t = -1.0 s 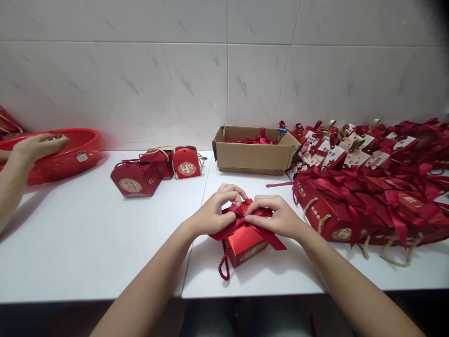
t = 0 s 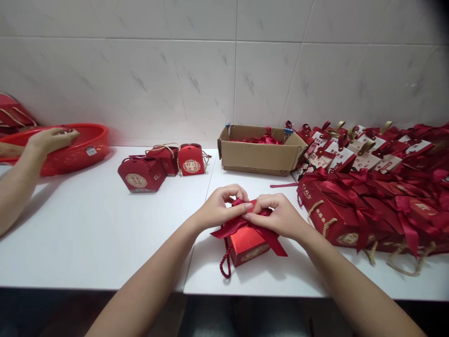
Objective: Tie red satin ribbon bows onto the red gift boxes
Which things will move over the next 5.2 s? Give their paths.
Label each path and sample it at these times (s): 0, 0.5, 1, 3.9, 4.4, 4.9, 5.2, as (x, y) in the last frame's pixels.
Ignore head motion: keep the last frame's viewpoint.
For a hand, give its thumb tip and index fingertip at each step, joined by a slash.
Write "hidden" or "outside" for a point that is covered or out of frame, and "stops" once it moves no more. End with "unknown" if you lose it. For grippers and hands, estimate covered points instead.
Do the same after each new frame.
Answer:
dark red hexagonal gift box with gold emblem: (142, 174) (142, 174) (142, 174) (142, 174) (142, 174) (141, 170) (178, 175)
left hand: (252, 206)/(239, 210) (248, 204)/(237, 210) (246, 204)/(237, 209) (248, 208)/(253, 190) (215, 199)/(211, 176) (157, 171)/(112, 159) (185, 192)/(159, 159)

